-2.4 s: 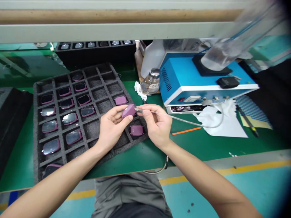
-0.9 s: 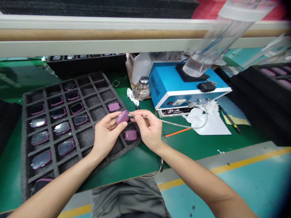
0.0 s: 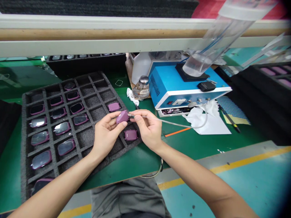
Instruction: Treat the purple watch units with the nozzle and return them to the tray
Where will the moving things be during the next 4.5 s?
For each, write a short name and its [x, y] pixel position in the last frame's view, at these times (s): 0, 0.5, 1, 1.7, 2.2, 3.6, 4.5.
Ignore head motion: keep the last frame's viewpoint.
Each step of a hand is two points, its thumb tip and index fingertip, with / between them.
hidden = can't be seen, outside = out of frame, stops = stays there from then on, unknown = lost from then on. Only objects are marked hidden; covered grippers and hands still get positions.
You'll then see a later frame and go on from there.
purple watch unit: [122, 117] [122, 117] [122, 118] [108, 98] stops
purple watch unit: [80, 119] [80, 119] [80, 119] [80, 122] [80, 124] [124, 117] [125, 116]
metal nozzle with hose: [133, 116] [133, 116] [132, 116] [130, 122] [130, 122] [135, 114] [135, 114]
left hand: [129, 123]/[123, 113] [129, 122]/[123, 113] [129, 123]/[123, 114] [105, 96]/[107, 95] [82, 124]/[84, 119] [130, 119]/[125, 113] [130, 120]/[125, 113]
right hand: [136, 116]/[133, 116] [136, 116]/[133, 115] [136, 117]/[133, 117] [131, 121]/[129, 121] [132, 120]/[130, 120] [140, 116]/[137, 115] [139, 114]/[136, 114]

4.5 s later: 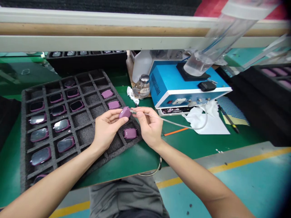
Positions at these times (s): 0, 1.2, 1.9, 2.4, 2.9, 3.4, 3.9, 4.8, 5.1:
purple watch unit: [125, 113] [125, 113] [125, 113] [125, 114] [103, 84] [108, 93] stops
purple watch unit: [76, 105] [76, 105] [76, 105] [76, 105] [76, 105] [76, 105] [80, 115] [117, 115] [117, 115]
metal nozzle with hose: [135, 112] [135, 112] [135, 112] [135, 112] [128, 121] [132, 117] [126, 115] [128, 112] [128, 113]
black foam grid tray: [77, 124] [77, 124] [77, 124] [77, 124] [77, 124] [85, 136] stops
left hand: [130, 118]/[125, 111] [130, 119]/[125, 112] [130, 118]/[125, 111] [130, 118]/[125, 112] [102, 85]/[103, 82] [107, 94]/[102, 88] [82, 119]/[84, 112] [121, 117]/[114, 114] [121, 118]/[115, 115]
right hand: [138, 113]/[136, 112] [138, 113]/[135, 113] [138, 112]/[135, 113] [138, 113]/[135, 113] [127, 120]/[126, 121] [133, 112]/[131, 115] [131, 112]/[129, 112] [134, 112]/[129, 111] [134, 112]/[128, 111]

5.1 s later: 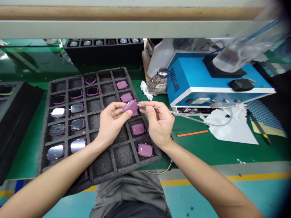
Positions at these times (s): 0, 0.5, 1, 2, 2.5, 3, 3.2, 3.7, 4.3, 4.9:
purple watch unit: [131, 108] [132, 108] [132, 106] [132, 107] [132, 106] [132, 107] [132, 107] [130, 106] [118, 75] [118, 75]
purple watch unit: [92, 91] [92, 91] [92, 91] [92, 91] [92, 91] [92, 91] [92, 91] [92, 91] [98, 93] [104, 94]
left hand: [135, 112]/[128, 108] [135, 113]/[128, 107] [135, 112]/[128, 106] [135, 112]/[128, 106] [135, 111]/[128, 105] [135, 111]/[128, 105] [135, 111]/[128, 106] [132, 108]/[126, 101] [107, 79]/[106, 72] [108, 95]/[109, 90]

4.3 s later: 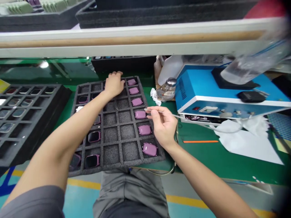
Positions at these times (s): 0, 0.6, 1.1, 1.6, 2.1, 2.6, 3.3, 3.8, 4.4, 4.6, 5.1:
purple watch unit: [116, 94] [121, 96] [138, 111] stops
left hand: [122, 85]/[122, 79] [123, 98]/[123, 94] [140, 112]/[136, 109] [141, 112]/[137, 110] [141, 113]/[136, 110] [142, 114]/[137, 109] stops

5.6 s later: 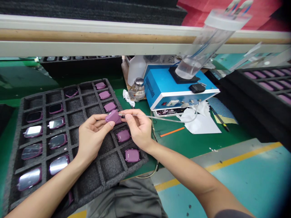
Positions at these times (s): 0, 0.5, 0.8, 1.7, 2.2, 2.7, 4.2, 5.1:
purple watch unit: [113, 117] [113, 125] [118, 170] [112, 169] stops
purple watch unit: hidden [66, 202] [66, 202] [101, 125] [114, 121] [114, 121] [114, 119] [114, 119]
metal nozzle with hose: [123, 115] [128, 118] [127, 123] [124, 122] [123, 120] [122, 120] [123, 116] [124, 116]
left hand: [116, 122]/[109, 117] [112, 133]/[111, 123] [112, 181]/[114, 167] [106, 131]/[102, 121] [114, 124]/[110, 120] [114, 125]/[110, 120] [116, 123]/[110, 117] [116, 123]/[110, 116]
right hand: [127, 116]/[123, 114] [133, 117]/[130, 116] [132, 121]/[129, 119] [129, 121]/[126, 120] [127, 119]/[124, 119] [127, 119]/[124, 119] [126, 116]/[122, 115] [126, 116]/[122, 115]

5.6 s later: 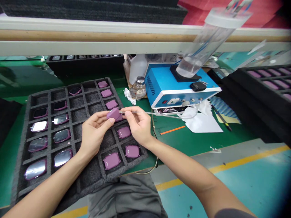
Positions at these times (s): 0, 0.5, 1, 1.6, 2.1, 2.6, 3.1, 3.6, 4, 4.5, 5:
purple watch unit: [115, 115] [99, 116] [111, 144] [109, 143] stops
purple watch unit: [75, 91] [75, 91] [75, 91] [75, 92] [109, 118] [112, 120] [113, 119] [113, 119] [113, 119] [114, 116] [114, 116]
metal nozzle with hose: [124, 113] [126, 116] [124, 118] [122, 117] [124, 116] [120, 117] [119, 118] [119, 119] [119, 118] [120, 116] [120, 115]
left hand: [117, 119]/[112, 112] [99, 121]/[98, 115] [109, 152]/[110, 141] [77, 95]/[76, 90] [112, 121]/[108, 115] [117, 123]/[112, 116] [118, 122]/[115, 116] [119, 123]/[115, 116] [119, 123]/[115, 116] [119, 120]/[115, 114] [119, 120]/[114, 114]
right hand: [127, 112]/[123, 111] [129, 114]/[126, 114] [128, 116]/[126, 116] [125, 115]/[123, 116] [127, 115]/[125, 115] [125, 118]/[122, 117] [123, 119]/[120, 118] [123, 119]/[120, 118] [123, 119]/[120, 119] [123, 116]/[120, 116] [122, 116]/[119, 116]

